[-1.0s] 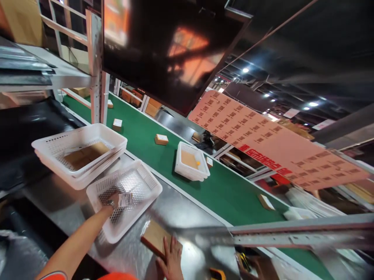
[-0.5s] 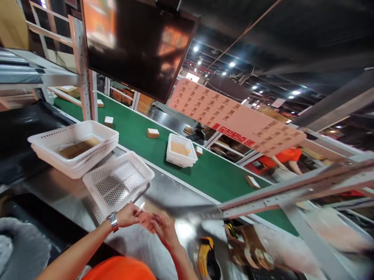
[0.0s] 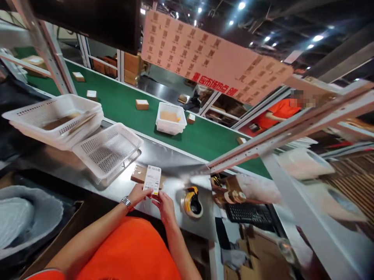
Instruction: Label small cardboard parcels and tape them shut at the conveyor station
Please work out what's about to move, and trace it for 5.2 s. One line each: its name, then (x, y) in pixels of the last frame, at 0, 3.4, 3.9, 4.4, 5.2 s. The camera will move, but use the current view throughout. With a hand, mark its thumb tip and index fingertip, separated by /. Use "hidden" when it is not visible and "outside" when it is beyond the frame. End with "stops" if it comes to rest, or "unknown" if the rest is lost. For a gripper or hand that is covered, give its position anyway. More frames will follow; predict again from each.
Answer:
flat brown cardboard parcel: (144, 175) (148, 177) (148, 179) (152, 178) (151, 180)
white shipping label: (153, 180) (165, 189) (158, 185) (152, 182) (152, 182)
left hand: (156, 191)/(153, 195) (143, 183)/(144, 176) (139, 185)/(141, 177) (143, 179)/(146, 173) (155, 184)/(151, 173)
right hand: (158, 191)/(154, 192) (168, 198)/(169, 202) unknown

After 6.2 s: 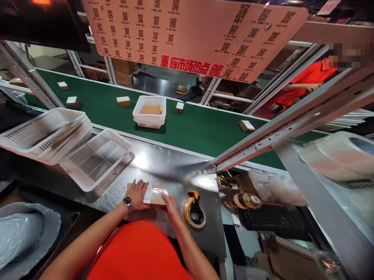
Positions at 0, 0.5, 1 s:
flat brown cardboard parcel: (148, 194) (162, 182) (136, 186)
white shipping label: (146, 194) (158, 177) (134, 180)
left hand: (147, 204)/(148, 184) (143, 186)/(137, 172) (130, 177)/(138, 184)
right hand: (161, 193)/(161, 196) (169, 196)/(171, 191) (140, 203)/(142, 201)

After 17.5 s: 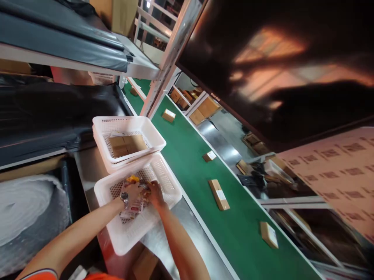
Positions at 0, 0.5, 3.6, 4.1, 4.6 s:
small open cardboard box: (146, 267) (146, 267) outside outside outside
bunch of green and orange packets: (138, 189) (166, 230) hidden hidden hidden
pink printed leaflet: (133, 207) (133, 207) outside outside outside
left hand: (140, 198)/(142, 193) (153, 240)/(165, 237) outside/(157, 277) outside outside/(151, 252)
right hand: (147, 195)/(146, 188) (177, 239)/(175, 231) outside outside/(166, 278) unknown

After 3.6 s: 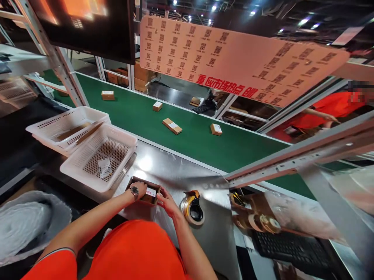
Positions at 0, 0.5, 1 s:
pink printed leaflet: (149, 191) (146, 195) (140, 191)
left hand: (141, 191)/(144, 189) (142, 195)/(144, 195) (135, 191)/(133, 181)
right hand: (157, 193)/(157, 186) (146, 192)/(152, 188) unknown

